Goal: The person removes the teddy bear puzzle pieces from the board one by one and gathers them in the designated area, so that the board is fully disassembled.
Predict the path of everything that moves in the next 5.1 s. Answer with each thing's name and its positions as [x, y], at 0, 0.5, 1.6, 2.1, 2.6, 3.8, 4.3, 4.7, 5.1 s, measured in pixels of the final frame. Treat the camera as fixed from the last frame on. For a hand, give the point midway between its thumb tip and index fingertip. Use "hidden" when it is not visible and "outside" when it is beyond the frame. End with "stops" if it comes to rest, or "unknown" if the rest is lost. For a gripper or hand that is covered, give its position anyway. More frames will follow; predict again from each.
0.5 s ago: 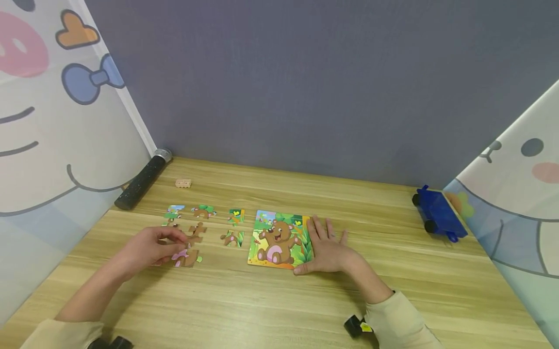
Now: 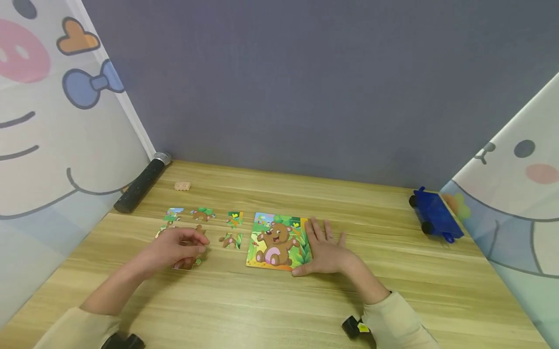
green leaf-patterned corner puzzle piece: [298, 258] [298, 258] [298, 258] [298, 258] [297, 257] [296, 254] [276, 254] [263, 254] [250, 255]
left hand: [201, 253] [231, 256] [275, 262] [288, 259] [294, 257] [292, 248] [272, 247] [257, 247] [245, 249]

